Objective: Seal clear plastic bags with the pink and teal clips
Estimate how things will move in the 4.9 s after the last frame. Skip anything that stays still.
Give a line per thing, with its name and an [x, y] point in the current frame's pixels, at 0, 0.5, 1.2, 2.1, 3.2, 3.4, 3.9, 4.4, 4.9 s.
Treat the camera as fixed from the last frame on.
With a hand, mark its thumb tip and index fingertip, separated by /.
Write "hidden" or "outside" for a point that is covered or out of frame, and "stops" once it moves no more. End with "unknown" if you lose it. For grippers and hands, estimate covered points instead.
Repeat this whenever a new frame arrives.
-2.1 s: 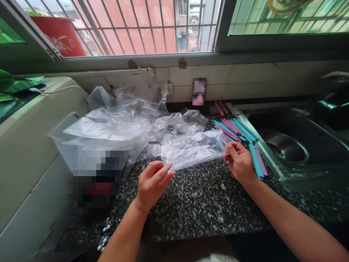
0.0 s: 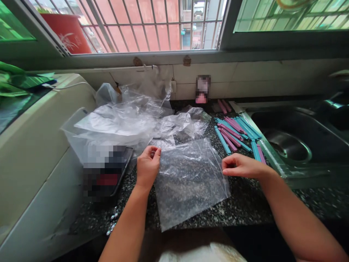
clear plastic zip bag: [190, 182] [196, 187] [198, 187] [183, 191] [196, 195] [198, 201] [203, 206] stops
left hand: [161, 149]/[160, 152] [168, 152]/[166, 155] [171, 153]/[167, 160] [167, 154]/[165, 160] [173, 154]/[168, 161] [176, 157]/[173, 163] [183, 162]/[179, 166] [184, 164]/[180, 168] [187, 168]/[183, 169]
right hand: [223, 173]/[229, 175] [218, 149]/[217, 154] [215, 152]/[217, 153] [212, 175]/[215, 176] [219, 160]/[222, 162] [218, 157]/[216, 154] [203, 167]/[205, 171] stops

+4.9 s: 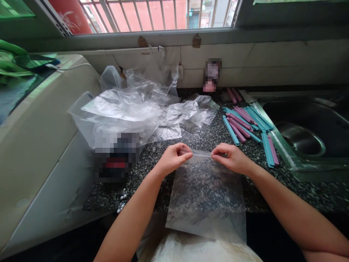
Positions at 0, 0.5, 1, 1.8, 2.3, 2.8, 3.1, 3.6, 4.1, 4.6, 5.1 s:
clear plastic zip bag: [208, 193] [204, 192] [206, 197] [203, 195] [199, 195] [196, 195] [196, 195] [195, 189] [191, 186] [195, 189] [192, 193]
left hand: [195, 154]/[190, 156] [193, 154]/[189, 156] [191, 156]/[191, 159] [190, 155]/[191, 157] [190, 155]/[190, 156] [189, 154]/[189, 157] [190, 155]/[190, 157] [187, 152]/[188, 156] [183, 149]/[184, 153] [184, 151]/[184, 153] [188, 155]/[188, 157]
right hand: [212, 156]/[212, 158] [213, 157]/[214, 160] [211, 156]/[211, 160] [210, 155]/[211, 158] [212, 155]/[213, 159] [211, 156]/[212, 159] [211, 155]/[211, 159] [215, 151]/[216, 156] [214, 149]/[216, 155] [217, 149]/[220, 155] [214, 152]/[217, 158]

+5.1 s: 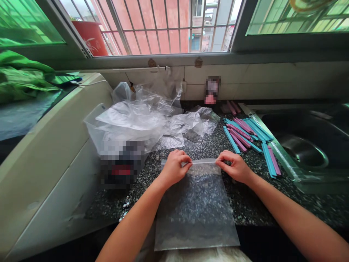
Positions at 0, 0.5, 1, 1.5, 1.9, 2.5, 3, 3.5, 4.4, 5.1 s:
clear plastic zip bag: [195, 202] [194, 203] [196, 207] [194, 209] [193, 209] [194, 210] [192, 208] [191, 208] stops
left hand: [190, 164]/[191, 166] [190, 164]/[191, 166] [192, 168]/[193, 168] [194, 167]/[195, 170] [196, 168]/[197, 171] [197, 169]/[198, 170] [193, 166]/[194, 169] stops
right hand: [216, 161]/[219, 167] [213, 162]/[214, 165] [212, 164]/[215, 169] [210, 166]/[212, 170] [208, 168]/[209, 171] [207, 168]/[209, 171] [210, 163]/[212, 168] stops

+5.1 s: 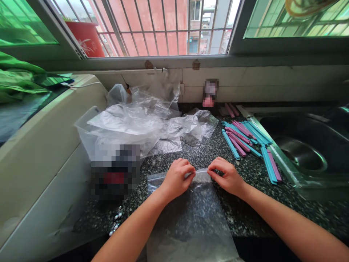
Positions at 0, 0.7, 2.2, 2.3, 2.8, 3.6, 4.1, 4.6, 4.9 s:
clear plastic zip bag: [189, 216] [187, 218] [197, 205] [197, 205] [194, 172] [196, 168] [196, 163] [195, 166] [194, 171]
left hand: [194, 173]/[194, 175] [194, 172]/[195, 175] [183, 165]/[182, 167] [183, 166]/[183, 168] [168, 154]/[167, 156] [174, 157]/[172, 159] [173, 156]/[172, 157] [169, 154]/[165, 153] [165, 154]/[164, 154]
right hand: [209, 170]/[209, 174] [208, 169]/[210, 174] [212, 163]/[214, 166] [211, 164]/[211, 165] [225, 156]/[223, 157] [218, 160]/[219, 159] [222, 158]/[223, 160] [225, 158]/[225, 159] [227, 159]/[227, 163]

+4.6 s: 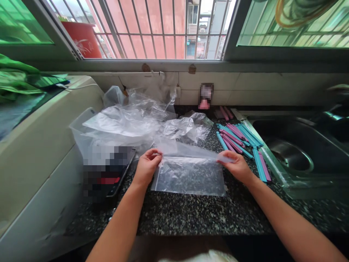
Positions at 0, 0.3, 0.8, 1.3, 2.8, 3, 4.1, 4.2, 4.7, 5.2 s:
clear plastic zip bag: [189, 168] [188, 173] [194, 174] [208, 208] [203, 200] [197, 193] [192, 180] [191, 179] [194, 168] [196, 189]
left hand: [164, 156]/[161, 155] [161, 156]/[160, 156] [169, 158]/[165, 157] [187, 175]/[187, 170] [181, 167]/[174, 174] [176, 164]/[170, 171] [166, 157]/[164, 163] [167, 157]/[165, 163] [169, 157]/[167, 162] [173, 162]/[171, 167]
right hand: [218, 160]/[219, 161] [220, 161]/[220, 165] [226, 163]/[222, 164] [200, 177]/[200, 181] [199, 179]/[202, 185] [201, 178]/[207, 186] [218, 172]/[224, 178] [218, 177]/[224, 181] [212, 168]/[219, 175] [207, 176]/[211, 180]

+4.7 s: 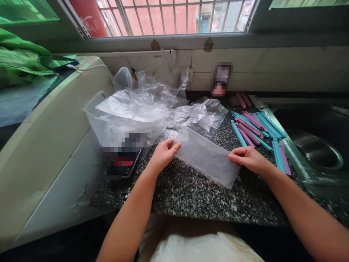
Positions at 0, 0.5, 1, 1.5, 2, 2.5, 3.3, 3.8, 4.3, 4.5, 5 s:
clear plastic zip bag: [207, 156] [208, 177] [210, 195] [206, 202] [199, 188] [198, 185] [204, 172] [207, 168] [196, 189] [193, 183] [192, 186]
left hand: [181, 144]/[178, 149] [186, 149]/[183, 154] [194, 154]/[191, 159] [197, 157]/[194, 160] [197, 156]/[192, 162] [200, 160]/[193, 165] [199, 165]/[192, 170] [196, 164]/[190, 168] [199, 159]/[194, 165] [196, 155]/[191, 161] [195, 154]/[191, 160]
right hand: [227, 157]/[234, 165] [221, 166]/[224, 170] [212, 166]/[216, 170] [214, 160]/[216, 164] [218, 155]/[220, 158] [218, 154]/[220, 158] [225, 149]/[227, 153] [229, 144]/[229, 149] [215, 157]/[217, 161] stops

